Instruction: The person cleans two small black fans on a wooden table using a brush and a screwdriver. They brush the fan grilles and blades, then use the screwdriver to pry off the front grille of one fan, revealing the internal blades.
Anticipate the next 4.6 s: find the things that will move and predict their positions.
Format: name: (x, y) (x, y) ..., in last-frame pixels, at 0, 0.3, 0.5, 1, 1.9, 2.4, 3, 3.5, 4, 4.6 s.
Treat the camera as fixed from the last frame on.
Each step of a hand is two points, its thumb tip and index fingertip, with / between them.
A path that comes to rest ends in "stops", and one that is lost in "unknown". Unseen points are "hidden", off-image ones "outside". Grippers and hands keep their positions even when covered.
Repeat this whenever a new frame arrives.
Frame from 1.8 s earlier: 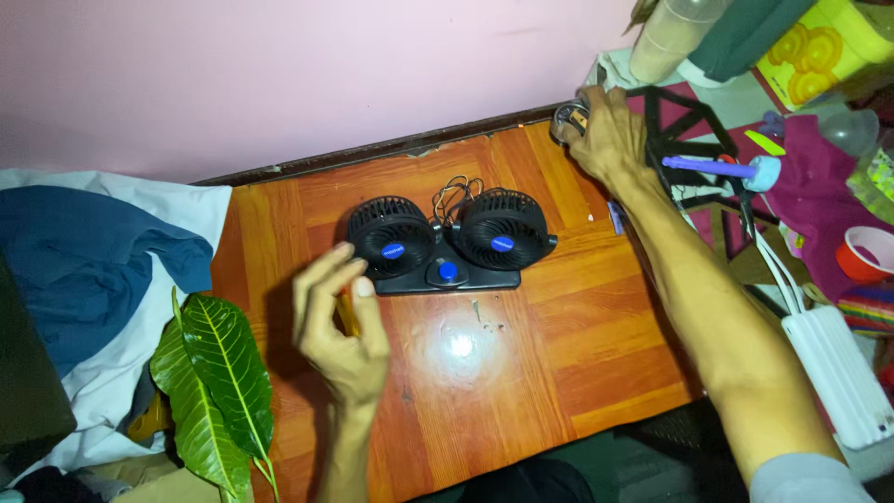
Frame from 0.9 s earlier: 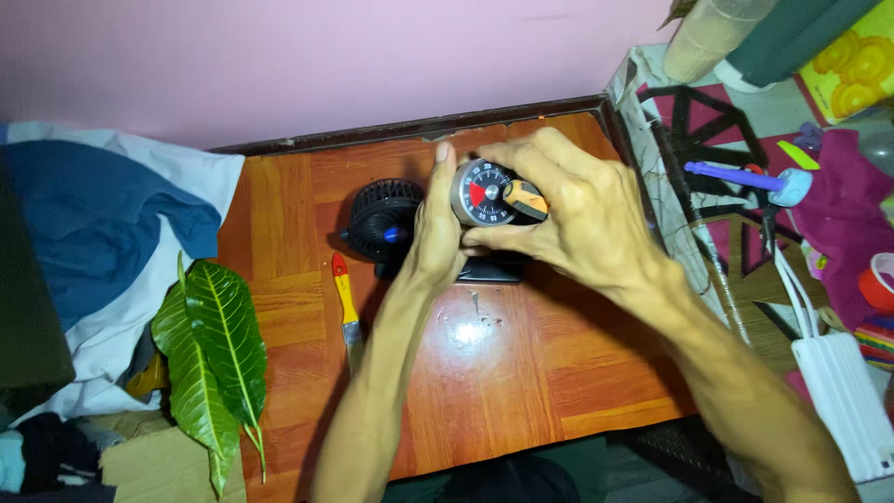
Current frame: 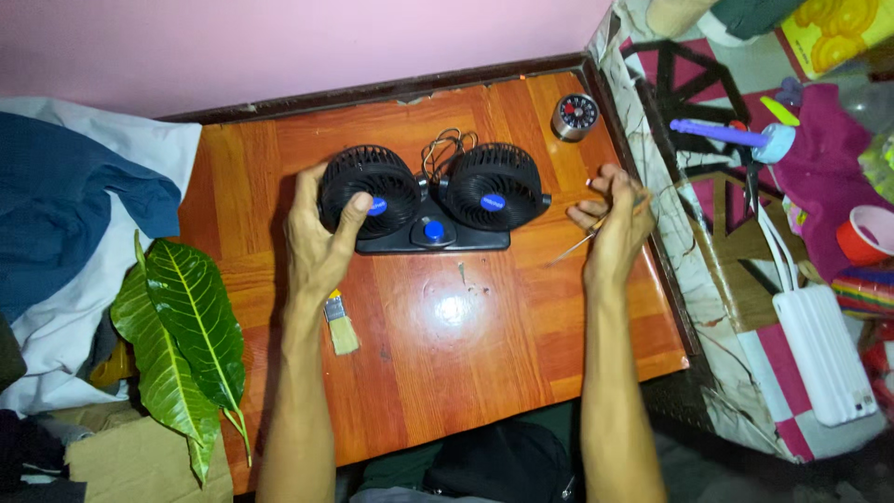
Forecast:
black twin-head fan: (433, 200) (435, 201) (430, 204) (436, 195) (436, 195) (435, 196) (432, 194) (425, 197) (403, 208) (400, 208)
paintbrush with yellow and red handle: (334, 300) (334, 300) (334, 300) (320, 280) (469, 248) (442, 252) (456, 257) (504, 242) (361, 145) (383, 189)
screwdriver with orange and black handle: (592, 232) (545, 249) (515, 267) (485, 259) (460, 309) stops
left hand: (368, 194)/(341, 163) (374, 196)/(346, 182) (363, 201)/(346, 213) (341, 298)/(309, 291) (362, 208)/(361, 193) (352, 194)/(350, 170) (352, 198)/(350, 176) (345, 200)/(336, 157) (328, 196)/(337, 168) (299, 192)/(336, 171)
right hand: (624, 180)/(604, 176) (586, 213)/(557, 229) (540, 237)/(535, 253) (493, 260)/(501, 254) (482, 270)/(480, 262) (465, 236)/(476, 257) (441, 267)/(464, 232) (489, 246)/(518, 224) (361, 168)/(398, 124) (365, 197)/(381, 180)

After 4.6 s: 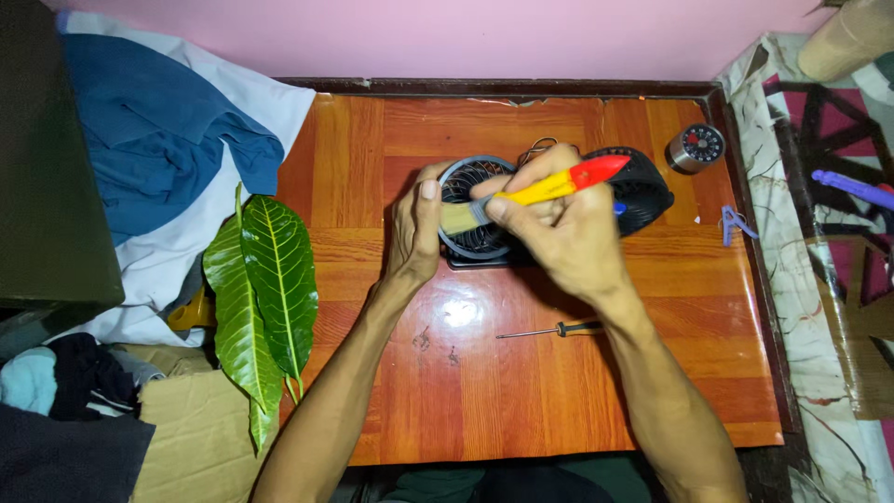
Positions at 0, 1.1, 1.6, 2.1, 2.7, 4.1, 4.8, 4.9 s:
black twin-head fan: (520, 212) (524, 207) (527, 205) (528, 203) (540, 204) (543, 209) (535, 212) (534, 207)
paintbrush with yellow and red handle: (534, 194) (577, 191) (541, 209) (575, 200) (516, 239) (563, 259) (530, 278) (547, 260)
left hand: (428, 181)/(459, 165) (428, 182)/(456, 166) (429, 185)/(459, 168) (429, 184)/(459, 170) (424, 184)/(461, 169) (473, 246)/(459, 178) stops
right hand: (500, 198)/(521, 183) (533, 192)/(553, 182) (513, 214)/(526, 209) (524, 204)/(542, 193) (485, 243)/(502, 227) (527, 243)/(532, 231) (497, 279)/(493, 261) (525, 247)/(525, 233)

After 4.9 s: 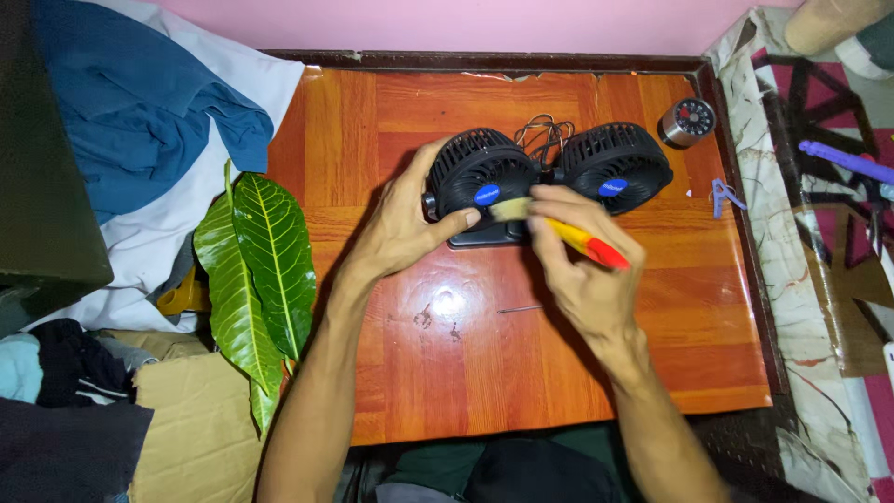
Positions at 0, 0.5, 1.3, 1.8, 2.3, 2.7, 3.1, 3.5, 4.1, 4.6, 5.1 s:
black twin-head fan: (545, 179) (546, 183) (554, 176) (554, 177) (552, 175) (555, 175) (543, 199) (527, 201) (592, 176) (529, 202) (546, 187)
paintbrush with yellow and red handle: (562, 232) (619, 245) (575, 239) (562, 245) (573, 213) (567, 219) (638, 158) (537, 153) (444, 144) (462, 93) (614, 111)
left hand: (477, 217)/(459, 138) (476, 218)/(460, 133) (460, 234)/(464, 133) (462, 235)/(465, 133) (460, 234)/(461, 135) (469, 232)/(461, 132) (464, 209)/(468, 121) (453, 205)/(464, 122) (449, 196)/(453, 154) (456, 201)/(448, 149) (489, 208)/(484, 139)
right hand: (538, 219)/(539, 204) (592, 227)/(601, 213) (554, 226)/(563, 210) (534, 241)/(549, 217) (533, 210)/(539, 192) (528, 212)/(533, 185) (585, 164)/(586, 152) (513, 169)/(508, 151) (436, 176)/(459, 153) (444, 115)/(462, 103) (565, 123)/(567, 106)

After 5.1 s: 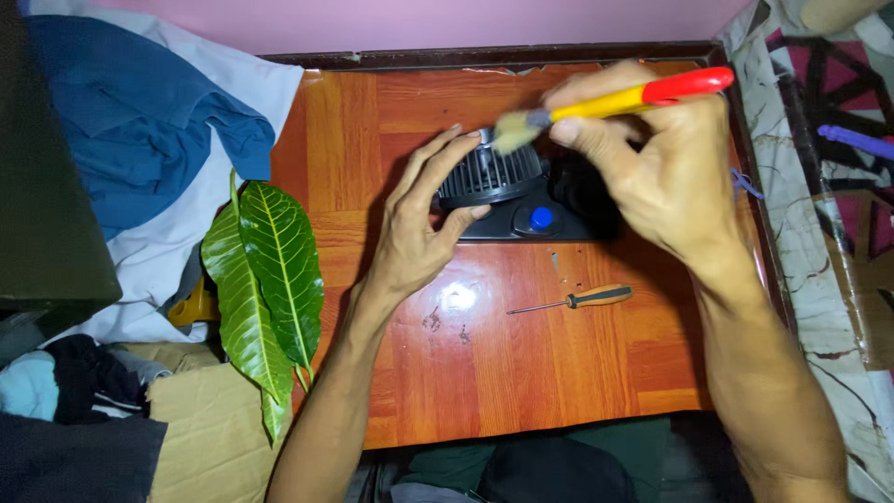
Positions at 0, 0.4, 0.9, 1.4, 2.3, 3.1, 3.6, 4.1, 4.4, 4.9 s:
black twin-head fan: (542, 186) (548, 184) (548, 185) (541, 185) (541, 193) (548, 184) (534, 189) (542, 181) (562, 171) (557, 171)
paintbrush with yellow and red handle: (608, 105) (656, 94) (627, 113) (632, 99) (605, 140) (624, 132) (542, 137) (509, 162) (495, 192) (542, 203)
left hand: (484, 209)/(475, 139) (486, 207)/(470, 137) (484, 209)/(462, 137) (463, 196)/(436, 135) (500, 231)/(457, 131) (489, 235)/(460, 127) (493, 220)/(461, 128) (487, 232)/(459, 124) (479, 214)/(461, 121) (479, 232)/(463, 123)
right hand: (558, 120)/(559, 103) (602, 109)/(606, 92) (591, 127)/(595, 110) (587, 105)/(589, 89) (585, 154)/(594, 150) (578, 133)/(584, 119) (526, 141)/(521, 130) (484, 177)/(486, 163) (466, 203)/(472, 200) (503, 208)/(509, 208)

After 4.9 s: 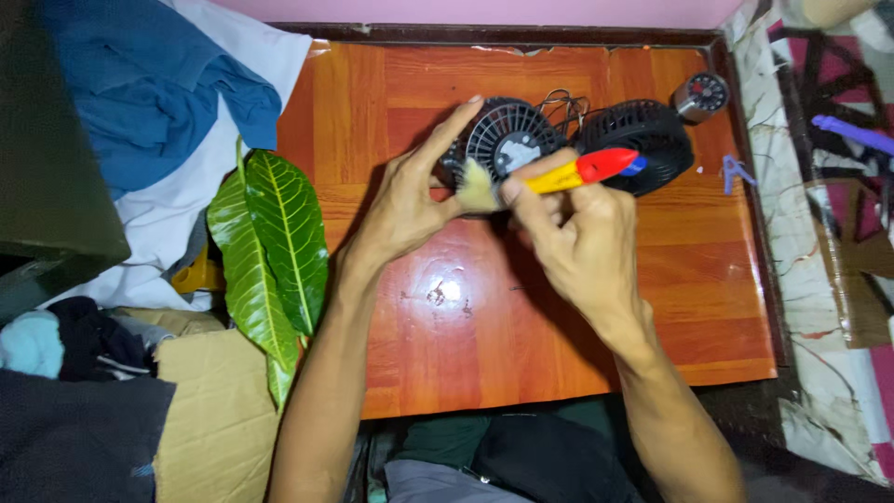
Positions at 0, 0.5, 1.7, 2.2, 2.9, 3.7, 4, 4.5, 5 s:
black twin-head fan: (566, 151) (566, 156) (573, 158) (567, 155) (488, 175) (475, 194) (473, 183) stops
paintbrush with yellow and red handle: (552, 180) (621, 212) (554, 256) (588, 231) (653, 139) (626, 151) (623, 152) (789, 144) (764, 186)
left hand: (487, 211)/(475, 100) (478, 211)/(467, 99) (494, 168)/(462, 122) (501, 171)/(465, 110) (423, 144)/(387, 107) (565, 224)/(537, 147) (543, 220)/(530, 144) (542, 207)/(525, 144) (494, 194)/(523, 161)
right hand: (513, 184)/(519, 185) (578, 200)/(585, 190) (532, 250)/(534, 227) (559, 226)/(561, 203) (643, 136)/(634, 117) (610, 136)/(613, 126) (603, 137)/(606, 128) (749, 121)/(741, 123) (679, 175)/(691, 177)

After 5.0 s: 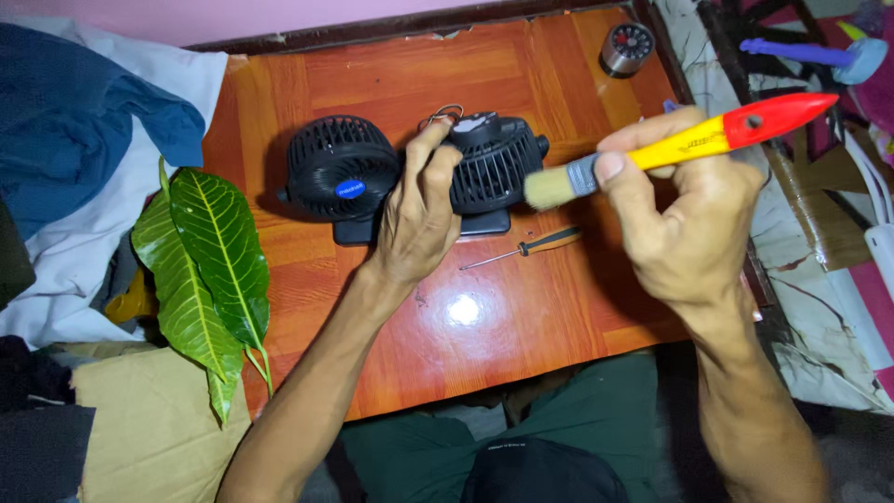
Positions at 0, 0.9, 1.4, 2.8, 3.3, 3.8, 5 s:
paintbrush with yellow and red handle: (680, 148) (606, 165) (588, 184) (578, 176) (647, 115) (684, 148) (574, 262)
left hand: (432, 186)/(451, 149) (441, 191)/(461, 142) (437, 196)/(455, 141) (452, 191)/(437, 127) (495, 217)/(427, 109) (495, 213)/(443, 118) (487, 227)/(457, 115)
right hand: (600, 147)/(613, 147) (563, 178)/(573, 175) (541, 188)/(547, 154) (534, 171)/(526, 148) (596, 120)/(599, 108) (628, 163)/(627, 147) (551, 253)/(545, 231)

